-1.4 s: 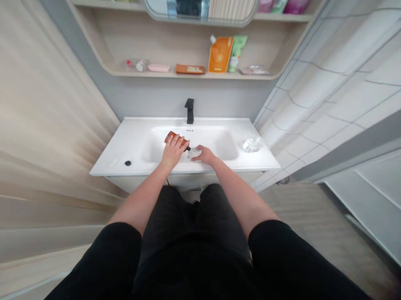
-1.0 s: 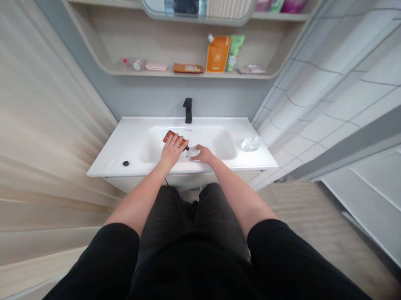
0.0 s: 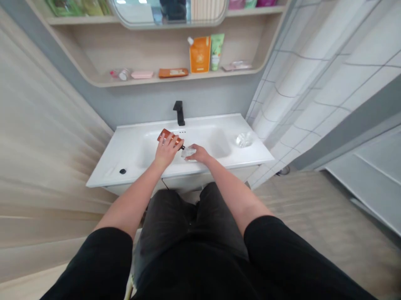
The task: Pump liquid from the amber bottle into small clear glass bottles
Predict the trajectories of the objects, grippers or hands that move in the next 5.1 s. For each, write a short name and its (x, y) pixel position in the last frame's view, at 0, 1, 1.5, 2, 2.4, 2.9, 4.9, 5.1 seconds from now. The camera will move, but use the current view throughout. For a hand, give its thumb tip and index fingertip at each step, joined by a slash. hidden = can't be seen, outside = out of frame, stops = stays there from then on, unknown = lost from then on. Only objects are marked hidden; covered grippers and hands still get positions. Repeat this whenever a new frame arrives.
amber bottle: (170, 139) (175, 133) (180, 128) (183, 126) (185, 126) (185, 125) (116, 145) (116, 145)
left hand: (176, 147)/(184, 142) (179, 142)/(187, 138) (182, 140)/(191, 136) (184, 139)/(194, 136) (185, 139)/(195, 136) (186, 140)/(196, 137) (107, 156)/(99, 154) (113, 174)/(107, 172)

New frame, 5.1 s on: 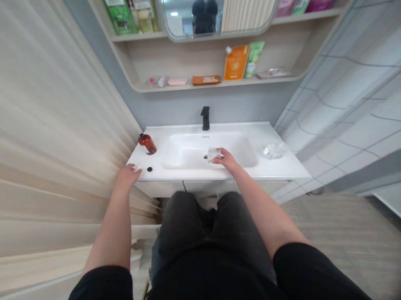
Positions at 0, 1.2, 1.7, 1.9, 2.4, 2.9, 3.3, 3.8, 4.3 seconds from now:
small clear glass bottle: (214, 155) (211, 179) (208, 187) (210, 189) (209, 191) (210, 194) (210, 197) stops
white pump top: (136, 168) (192, 163) (203, 183) (207, 190) (207, 190) (207, 188) (208, 189) stops
left hand: (141, 171)/(136, 168) (197, 164)/(197, 159) (206, 185)/(214, 178) (205, 191)/(222, 183) (210, 197)/(219, 181) (207, 195)/(214, 177) (212, 197)/(210, 172) (213, 201)/(207, 165) (214, 200)/(207, 169)
right hand: (212, 161)/(215, 153) (206, 188)/(210, 170) (201, 198)/(206, 180) (202, 200)/(206, 181) (202, 206)/(205, 182) (205, 207)/(207, 185) (206, 211)/(206, 186) (208, 213)/(207, 186) (209, 216)/(207, 183)

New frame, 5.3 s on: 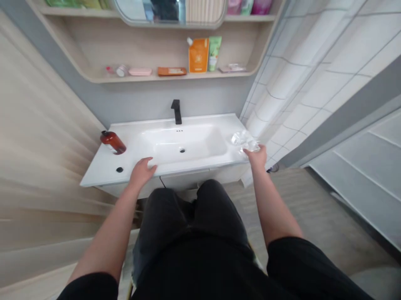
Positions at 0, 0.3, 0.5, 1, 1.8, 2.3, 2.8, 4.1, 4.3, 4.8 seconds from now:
amber bottle: (114, 142) (114, 142) (114, 142) (114, 142) (114, 142) (114, 142) (114, 142) (187, 178) (186, 181) (165, 172)
small clear glass bottle: (250, 147) (247, 142) (244, 138) (242, 141) stops
black bottle cap: (119, 170) (119, 170) (119, 170) (119, 170) hidden hidden (105, 134) (181, 171) (178, 175) (154, 166)
white pump top: (253, 143) (250, 138) (246, 135) (244, 137) stops
left hand: (154, 165)/(153, 159) (157, 164)/(156, 162) (157, 165)/(157, 168) (157, 164)/(158, 166) (117, 157)/(115, 158) unknown
right hand: (243, 149)/(256, 146) (240, 146)/(252, 141) (237, 143)/(248, 137) (225, 151)/(225, 147) (193, 155)/(194, 153) (194, 150)/(195, 153) (195, 151)/(195, 153) (182, 191)/(183, 164) (181, 194)/(181, 164) (184, 182)/(185, 161)

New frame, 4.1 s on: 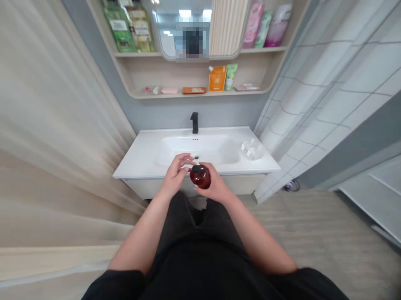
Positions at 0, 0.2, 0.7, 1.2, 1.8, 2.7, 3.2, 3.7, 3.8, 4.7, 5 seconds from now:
amber bottle: (200, 177) (200, 179) (181, 171) (137, 154) (138, 154) (138, 154) (197, 164) (266, 157) (265, 157) (262, 153) (262, 153)
black bottle cap: (196, 170) (193, 171) (174, 165) (130, 148) (132, 146) (132, 146) (195, 155) (271, 149) (271, 148) hidden hidden
left hand: (194, 168)/(191, 156) (199, 172)/(194, 163) (182, 169)/(174, 156) (140, 150)/(131, 148) (160, 164)/(157, 170) (137, 159)/(118, 153) (202, 170)/(195, 157) (177, 163)/(174, 164) (177, 164)/(174, 165) stops
right hand: (195, 188)/(198, 164) (194, 191)/(197, 164) (197, 182)/(199, 164) (223, 163)/(224, 161) (223, 163)/(224, 164) (225, 163)/(225, 165) (196, 175)/(200, 156) (257, 161)/(273, 154) (257, 161)/(273, 154) (248, 134)/(252, 131) (249, 144)/(252, 142)

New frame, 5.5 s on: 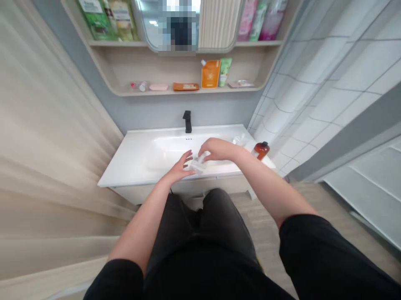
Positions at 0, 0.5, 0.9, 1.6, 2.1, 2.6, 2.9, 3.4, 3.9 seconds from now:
small clear glass bottle: (197, 166) (194, 173) (196, 183) (193, 186) (194, 189) (193, 188) (194, 184) (195, 182) (198, 178)
white pump top: (200, 158) (194, 168) (195, 173) (190, 180) (192, 183) (190, 178) (181, 172) (178, 170) (126, 166)
left hand: (195, 174)/(193, 154) (193, 180)/(185, 158) (197, 175)/(201, 172) (197, 187)/(191, 162) (196, 189)/(194, 167) (194, 182)/(186, 166) (187, 175)/(182, 166) (181, 172)/(178, 163) (128, 164)/(123, 167)
right hand: (202, 162)/(199, 158) (188, 185)/(191, 160) (188, 191)/(192, 171) (184, 198)/(192, 178) (185, 201)/(191, 180) (185, 199)/(192, 180) (186, 196)/(194, 179) (187, 194)/(195, 177) (192, 187)/(200, 173)

